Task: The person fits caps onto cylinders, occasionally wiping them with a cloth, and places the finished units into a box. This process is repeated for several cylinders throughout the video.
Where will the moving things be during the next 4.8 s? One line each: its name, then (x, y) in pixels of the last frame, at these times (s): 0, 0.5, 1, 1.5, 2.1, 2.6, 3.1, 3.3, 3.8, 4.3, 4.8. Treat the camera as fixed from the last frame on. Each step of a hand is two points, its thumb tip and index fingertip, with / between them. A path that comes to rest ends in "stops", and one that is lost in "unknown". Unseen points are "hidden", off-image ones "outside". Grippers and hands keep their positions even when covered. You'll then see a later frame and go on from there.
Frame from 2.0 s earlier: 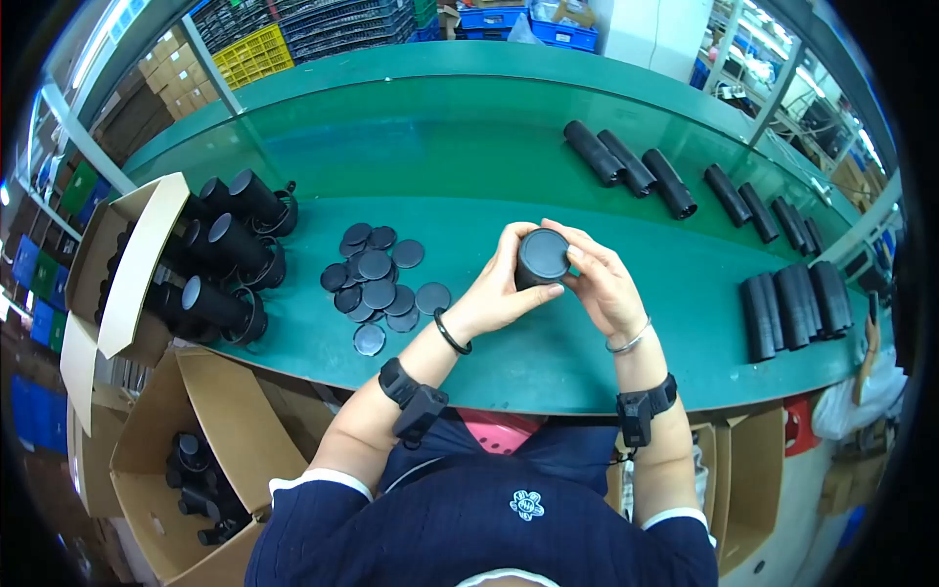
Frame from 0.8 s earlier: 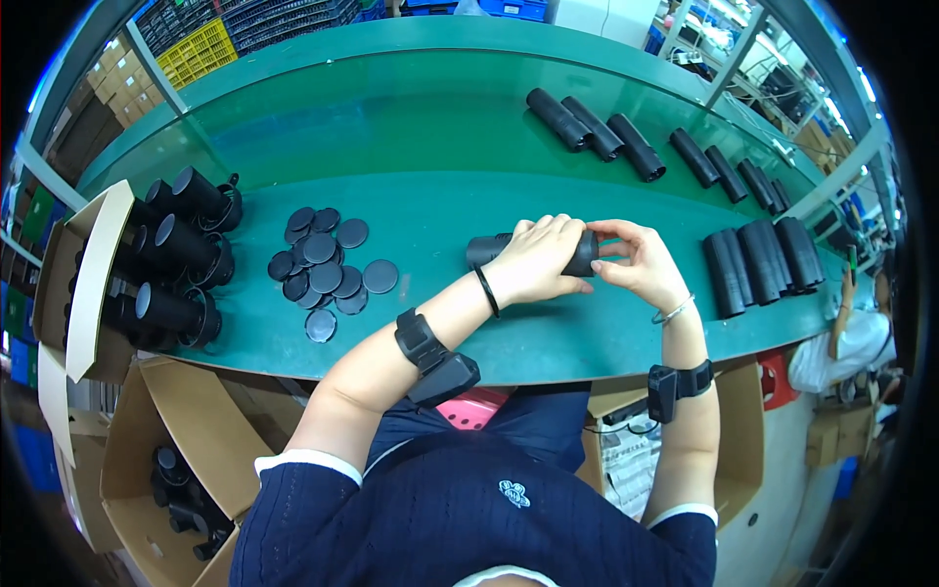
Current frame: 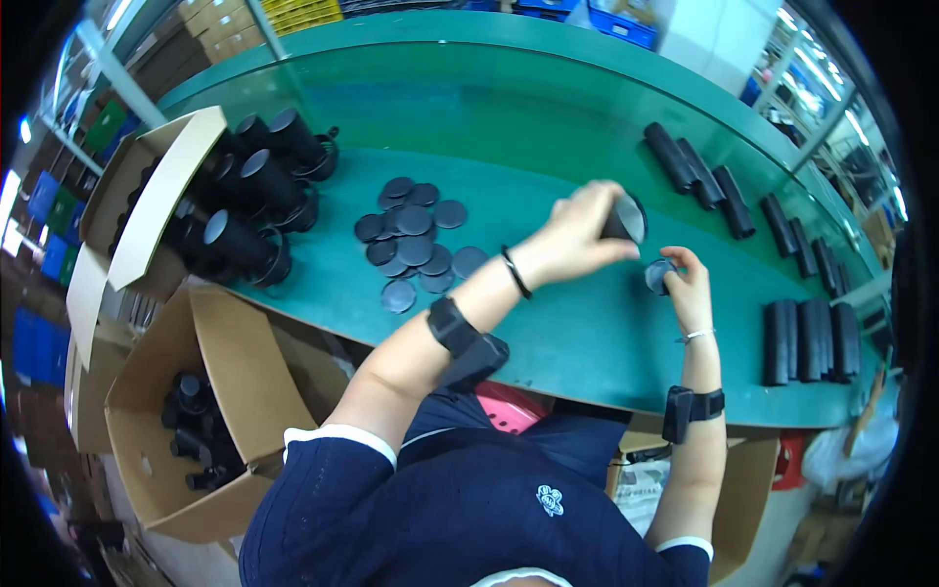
black cylinder housing: (605, 217) (423, 166) (577, 228) (615, 269) (617, 300) (626, 270) (633, 277) (632, 278) (603, 257) (629, 277) (624, 279)
round black cap: (660, 274) (507, 236) stops
round black cap: (469, 263) (458, 265) (667, 245) (698, 275) (681, 270) (700, 273) (682, 288) (675, 286) (673, 276) (678, 284) (675, 288)
left hand: (625, 249)/(616, 201) (411, 121)/(416, 107) (596, 237)/(594, 178) (628, 296)/(643, 239) (638, 316)/(660, 265) (643, 302)/(654, 244) (644, 314)/(665, 257) (644, 316)/(665, 258) (619, 294)/(639, 239) (658, 324)/(667, 260) (649, 314)/(662, 264)
right hand: (664, 273)/(657, 247) (472, 291)/(465, 251) (690, 241)/(656, 208) (715, 274)/(693, 239) (696, 275)/(659, 240) (698, 293)/(693, 241) (671, 316)/(678, 261) (665, 316)/(674, 259) (656, 305)/(671, 247) (670, 312)/(682, 261) (673, 317)/(686, 267)

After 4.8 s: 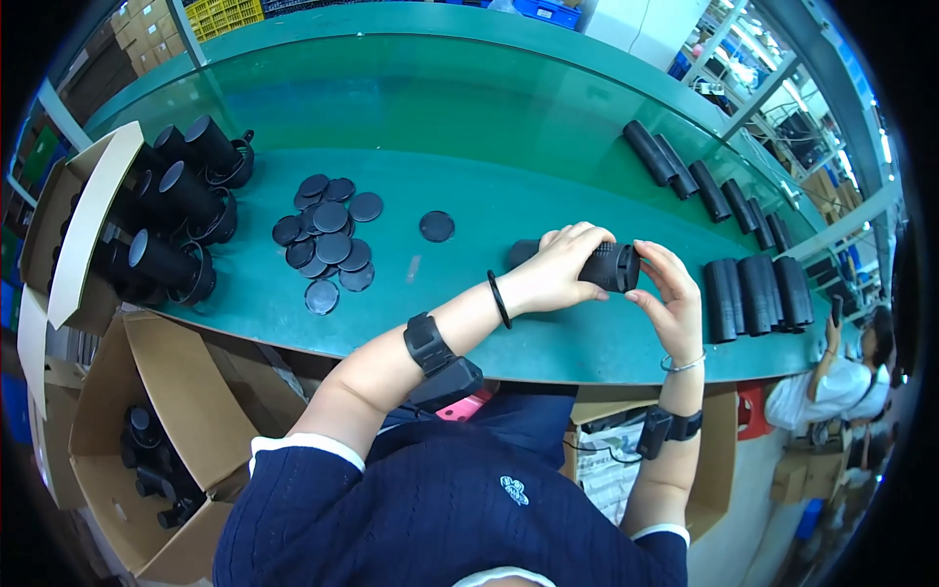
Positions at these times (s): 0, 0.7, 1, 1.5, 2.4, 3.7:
black cylinder housing: (572, 261) (545, 251) (555, 257) (559, 258) (570, 262) (549, 258)
round black cap: (631, 269) (597, 253) (596, 258) (609, 258) (609, 263) (582, 251)
left hand: (601, 295)/(611, 243) (580, 287)/(586, 228) (594, 288)/(593, 231) (607, 282)/(602, 237) (604, 284)/(607, 243) (597, 279)/(589, 206)
right hand: (628, 296)/(638, 245) (596, 283)/(605, 230) (600, 286)/(605, 236) (608, 286)/(613, 239) (601, 292)/(612, 244) (604, 230)/(581, 226)

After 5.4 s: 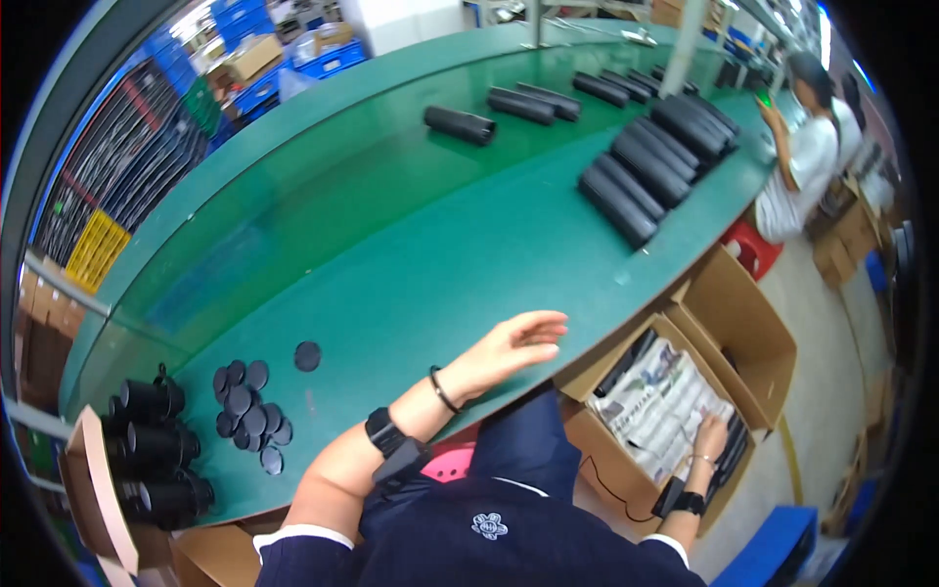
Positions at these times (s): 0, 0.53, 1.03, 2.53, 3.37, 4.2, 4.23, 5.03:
black cylinder housing: hidden (727, 448) (725, 441) (436, 264) (405, 296) (419, 351) (419, 355) (379, 322)
black cylinder housing: hidden (734, 457) (734, 457) (739, 374) (506, 218) stops
left hand: (547, 349)/(559, 318) (617, 385)/(631, 358) (609, 378)/(627, 355) (450, 258)/(416, 233) (434, 313)/(404, 256) (456, 371)/(433, 315) (453, 374)/(431, 319) (345, 305)/(347, 278)
right hand: (709, 408)/(709, 410) (694, 472)/(690, 477) (702, 455)/(712, 463) (717, 404)/(715, 386) (503, 263)/(507, 214) (450, 326)/(439, 310) (446, 327)/(437, 313) (550, 330)/(548, 317)

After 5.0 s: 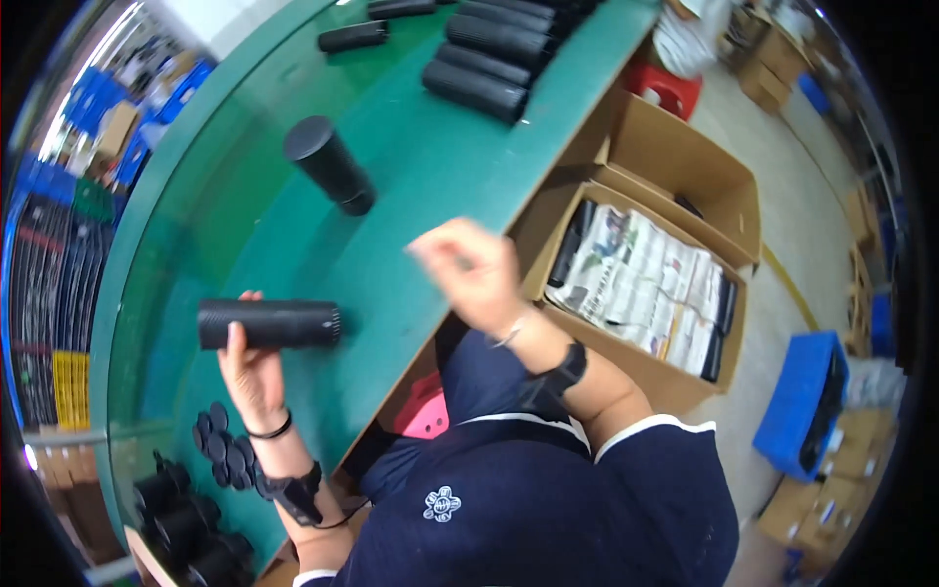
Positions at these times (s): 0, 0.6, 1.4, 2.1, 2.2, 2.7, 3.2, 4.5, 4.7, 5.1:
black cylinder housing: (270, 324) (315, 282) (316, 333) (333, 340) (306, 375) (342, 377) (388, 329) (280, 119) (268, 129) (268, 129)
black cylinder housing: (330, 166) (330, 166) (330, 166) (330, 166) (330, 166) (330, 166) (330, 166) (330, 166) (330, 166) (414, 174)
newspaper sheet: (640, 288) (662, 302) (402, 350) (439, 370) (475, 356) (412, 330) (503, 361) (623, 320) (624, 315) (568, 264)
left hand: (231, 326)/(231, 297) (230, 301)/(256, 277) (347, 306)/(351, 278) (307, 284)/(391, 239) (258, 292)/(356, 251) (285, 263)/(358, 237) (460, 341)/(435, 279) (282, 108)/(257, 119) (249, 109)/(257, 109) (457, 192)/(440, 133)
right hand: (432, 257)/(426, 243) (644, 315)/(648, 319) (378, 362)/(331, 321) (415, 327)/(378, 273) (461, 338)/(420, 300) (407, 293)/(363, 272) (511, 316)/(453, 298) (627, 263)/(612, 252) (630, 255)/(619, 233) (602, 185)/(583, 146)

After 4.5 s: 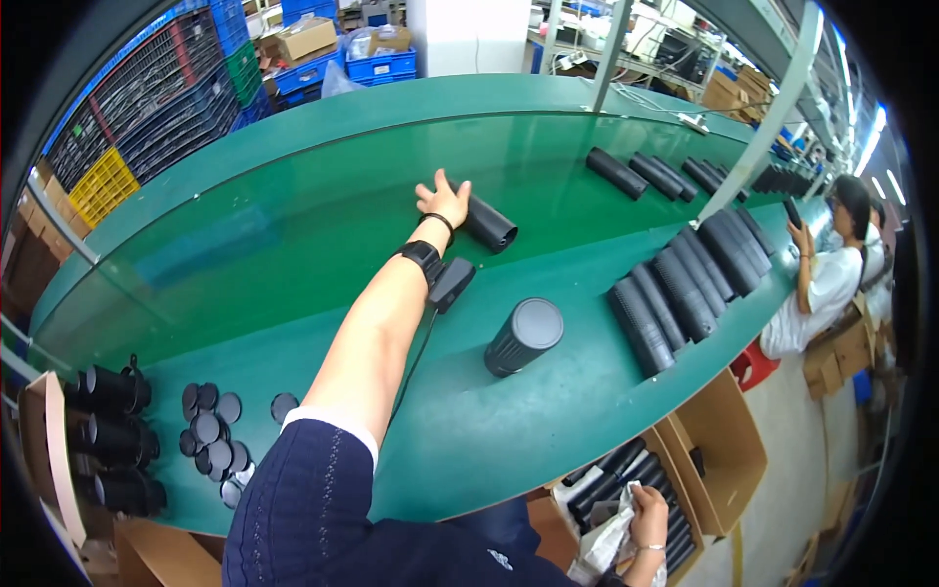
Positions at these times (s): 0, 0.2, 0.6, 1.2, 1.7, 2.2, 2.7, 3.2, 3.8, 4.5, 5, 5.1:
black cylinder housing: (481, 219) (499, 259) stops
black cylinder housing: (522, 338) (522, 338) (574, 385) (609, 452) (591, 419) (579, 408) (597, 421) (589, 433) (564, 449) (378, 228) (414, 221) (420, 235)
newspaper sheet: (607, 540) (611, 538) (625, 529) (601, 554) (638, 561) (620, 550) (641, 539) (623, 552) (611, 548) (624, 549) (605, 538) (602, 532)
left hand: (467, 183)/(438, 170) (455, 174)/(456, 174) (590, 420)/(613, 371) (627, 465)/(642, 415) (611, 392)/(592, 356) (611, 401)/(586, 349) (605, 470)/(625, 409) (598, 469)/(606, 420) (585, 489)/(596, 440) (390, 230)/(373, 186) (398, 180)/(378, 190) (399, 187)/(373, 187)
right hand: (638, 502)/(634, 488) (645, 497)/(649, 478) (680, 474)/(690, 445) (656, 467)/(665, 435) (667, 486)/(682, 460) (653, 497)/(660, 469) (638, 495)/(636, 485) (616, 458)/(607, 418) (596, 470)/(586, 435) (658, 515)/(666, 505) (638, 509)/(642, 500) (638, 507)/(644, 495)

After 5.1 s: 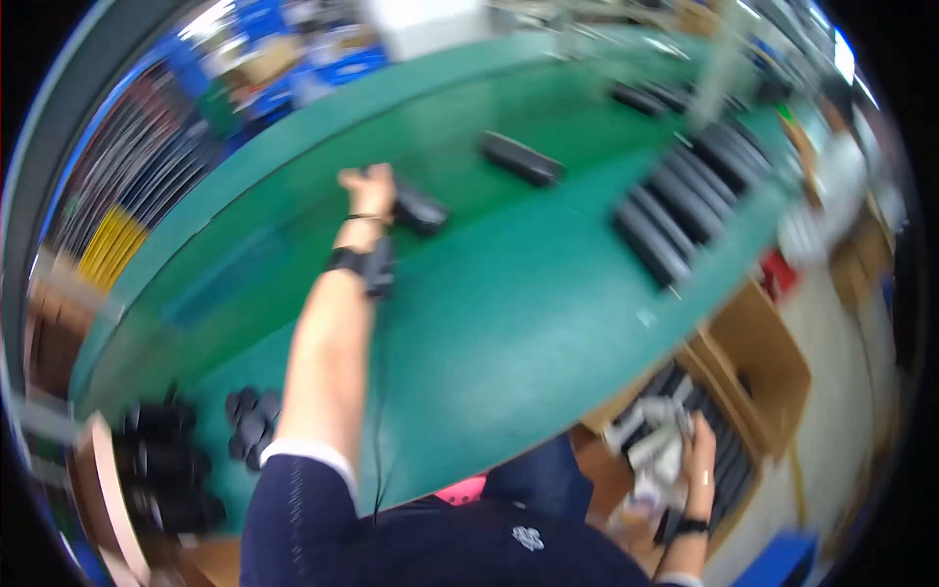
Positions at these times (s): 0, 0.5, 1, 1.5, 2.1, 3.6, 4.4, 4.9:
black cylinder housing: (411, 205) (386, 196) (417, 175) stops
newspaper sheet: (653, 462) (709, 454) (730, 334) (700, 348) (684, 351) (692, 351) stops
bunch of black cylinder housings: hidden hidden hidden hidden hidden (648, 431) (656, 447) (718, 445)
left hand: (377, 165)/(354, 173) (371, 169)/(331, 168) (557, 433)/(587, 391) (546, 434)/(576, 407) (537, 431)/(568, 408) (631, 421)/(624, 413) (651, 440)/(640, 428) (703, 449)/(708, 414)
right hand: (686, 431)/(689, 417) (737, 440)/(757, 420) (740, 370)/(742, 367) (686, 347)/(699, 347) (684, 349)/(688, 351) (655, 463)/(672, 462) (655, 469)/(646, 464) (704, 492)/(702, 466)

